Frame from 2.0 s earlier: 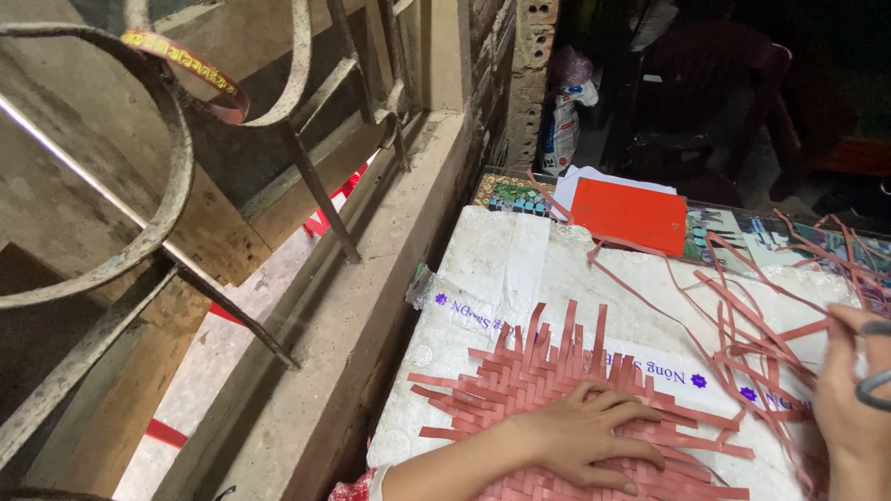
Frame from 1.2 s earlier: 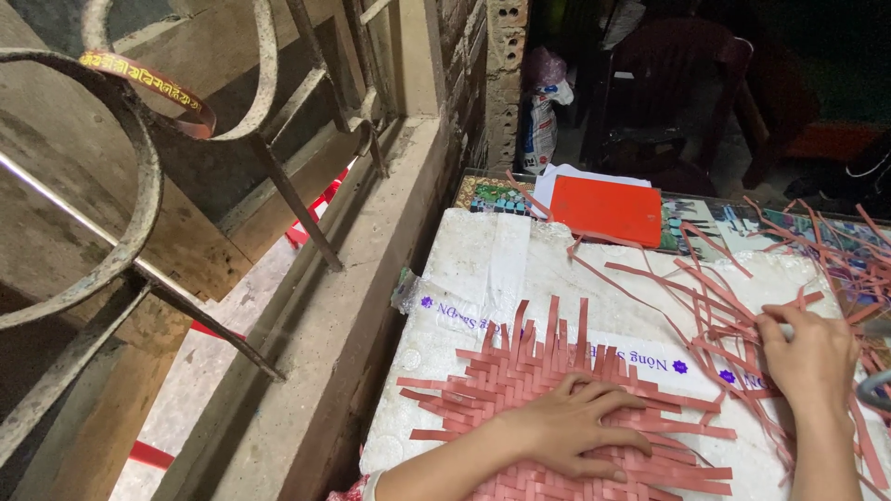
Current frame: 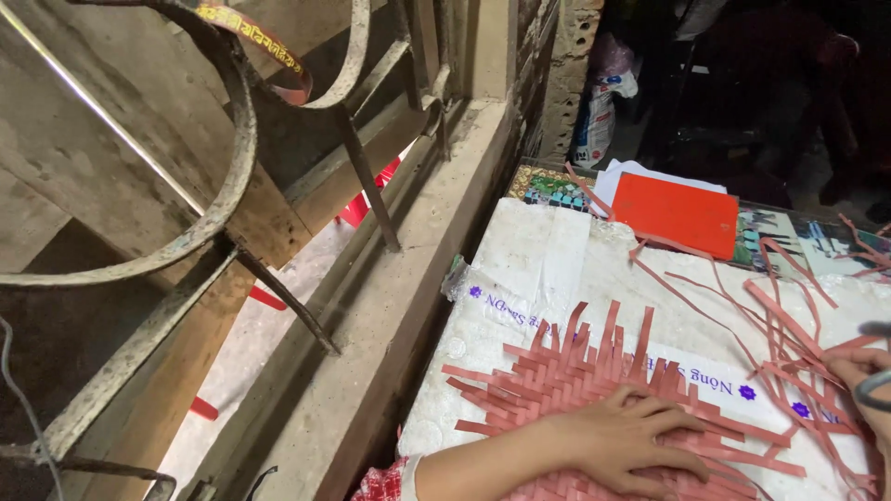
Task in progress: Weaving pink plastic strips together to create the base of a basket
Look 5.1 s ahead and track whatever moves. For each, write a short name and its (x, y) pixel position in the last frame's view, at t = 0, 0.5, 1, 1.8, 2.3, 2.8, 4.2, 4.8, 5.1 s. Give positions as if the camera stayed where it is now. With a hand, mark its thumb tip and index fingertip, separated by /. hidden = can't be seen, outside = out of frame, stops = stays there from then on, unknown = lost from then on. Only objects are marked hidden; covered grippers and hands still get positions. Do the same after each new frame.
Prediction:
pink plastic strip: (833, 356) (827, 359) (817, 365) hidden hidden (639, 329) (616, 331) (635, 312) (644, 308)
left hand: (673, 496)/(706, 477) (676, 495)/(707, 474) (675, 493)/(706, 477) (657, 495)/(701, 466) outside/(658, 479) (595, 390)/(576, 341) (577, 410)/(584, 342) (552, 304)/(555, 292) (583, 320)/(603, 309)

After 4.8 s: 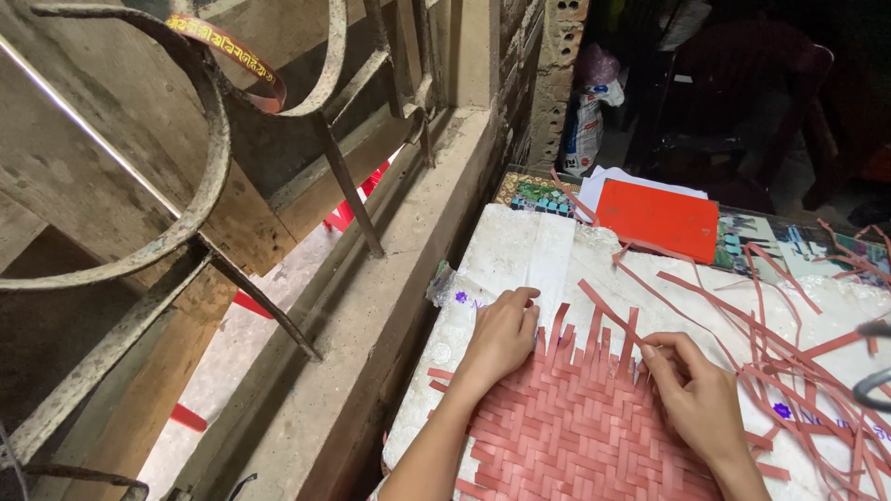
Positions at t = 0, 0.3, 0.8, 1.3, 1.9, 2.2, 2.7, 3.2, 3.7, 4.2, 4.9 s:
pink plastic strip: (614, 315) (623, 310) (614, 318) (603, 332) (586, 350) (583, 350) (575, 349) (574, 355) stops
left hand: (533, 307)/(537, 296) (562, 322)/(582, 312) (561, 350)/(556, 341) (559, 339)/(585, 333) (526, 283)/(528, 306) (530, 286)/(533, 313) (538, 291)/(518, 342) (542, 296)/(520, 343) (542, 298)/(524, 348) (550, 336)/(535, 340) (546, 328)/(525, 353)
right hand: (647, 354)/(645, 352) (657, 348)/(651, 346) (658, 347)/(653, 345) (640, 354)/(634, 347) (629, 365)/(623, 359) (624, 364)/(617, 358) (610, 370)/(601, 355) (604, 373)/(593, 356) (606, 377)/(593, 365) (572, 401)/(588, 356) (594, 377)/(580, 360)

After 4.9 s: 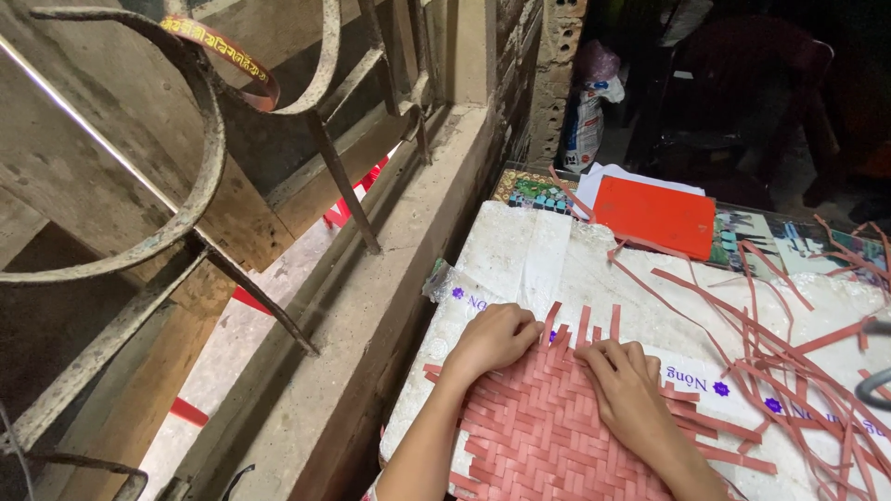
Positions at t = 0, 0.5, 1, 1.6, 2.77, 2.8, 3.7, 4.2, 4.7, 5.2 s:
left hand: (539, 324)/(519, 348) (545, 319)/(520, 346) (542, 369)/(526, 349) (525, 408)/(525, 349) (567, 352)/(571, 366) (569, 352)/(574, 369) (562, 356)/(571, 370) (585, 367)/(583, 359) (585, 339)/(583, 343) (516, 310)/(549, 298)
right hand: (587, 372)/(574, 356) (580, 370)/(566, 360) (554, 396)/(564, 363) (553, 397)/(564, 366) (597, 381)/(595, 387) (598, 375)/(594, 373) (588, 363)/(588, 327) (592, 359)/(588, 346) (595, 376)/(590, 365) (597, 375)/(615, 346)

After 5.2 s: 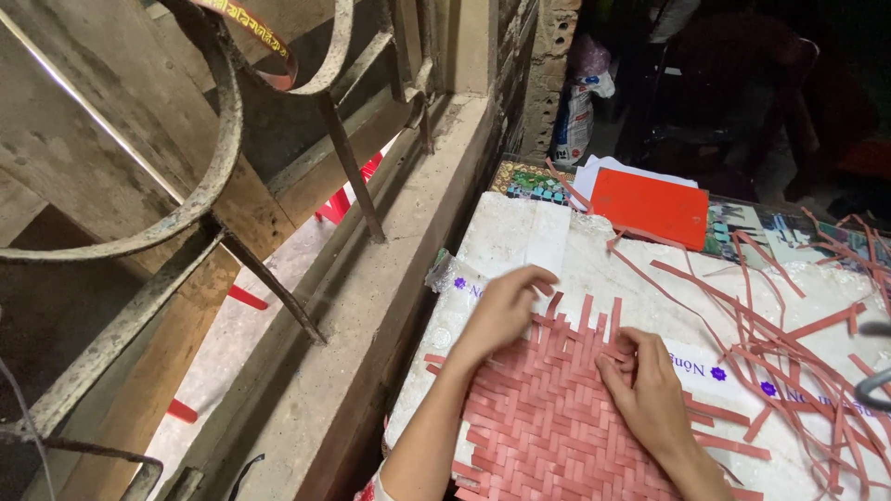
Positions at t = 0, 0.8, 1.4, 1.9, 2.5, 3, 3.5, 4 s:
left hand: (523, 297)/(556, 285) (543, 321)/(532, 324) (557, 325)/(527, 334) (566, 356)/(551, 331) (571, 386)/(571, 350) (566, 404)/(571, 350) (574, 402)/(584, 342) (611, 367)/(631, 365)
right hand: (603, 361)/(619, 333) (602, 363)/(604, 354) (602, 365)/(602, 358) (604, 365)/(605, 357) (601, 365)/(604, 358) (602, 364)/(603, 361) (686, 342)/(684, 366) (669, 355)/(663, 392)

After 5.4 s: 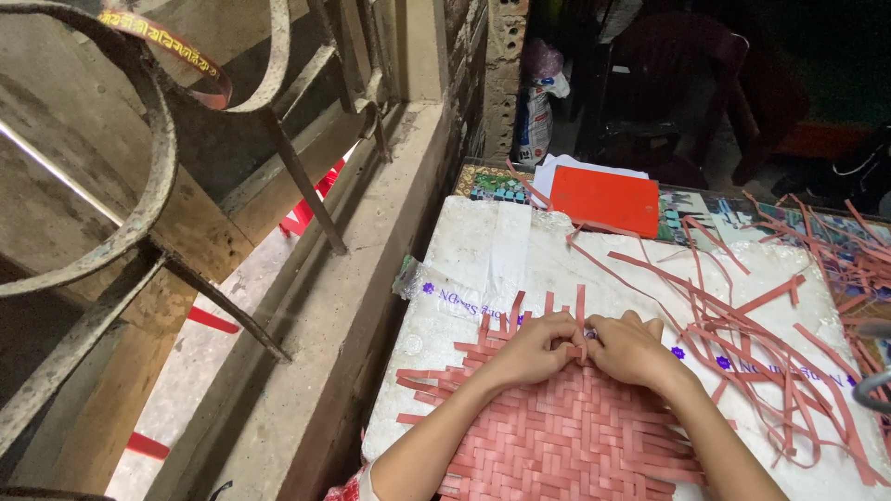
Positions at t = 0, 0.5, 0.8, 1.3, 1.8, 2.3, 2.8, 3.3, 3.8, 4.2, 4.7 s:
left hand: (572, 349)/(581, 359) (573, 350)/(581, 359) (572, 349)/(583, 357) (573, 347)/(583, 355) (568, 353)/(590, 345) (584, 373)/(578, 345) (593, 385)/(578, 355) (592, 383)/(580, 354) (600, 383)/(634, 365) (605, 376)/(623, 373) (602, 363)/(618, 354)
right hand: (592, 343)/(593, 335) (593, 340)/(600, 347) (593, 342)/(591, 336) (600, 371)/(594, 363) (586, 379)/(581, 366) (617, 373)/(619, 363) (618, 373)/(617, 364) (619, 372)/(618, 365) (652, 357)/(646, 351) (627, 364)/(620, 356) (616, 386)/(617, 388)

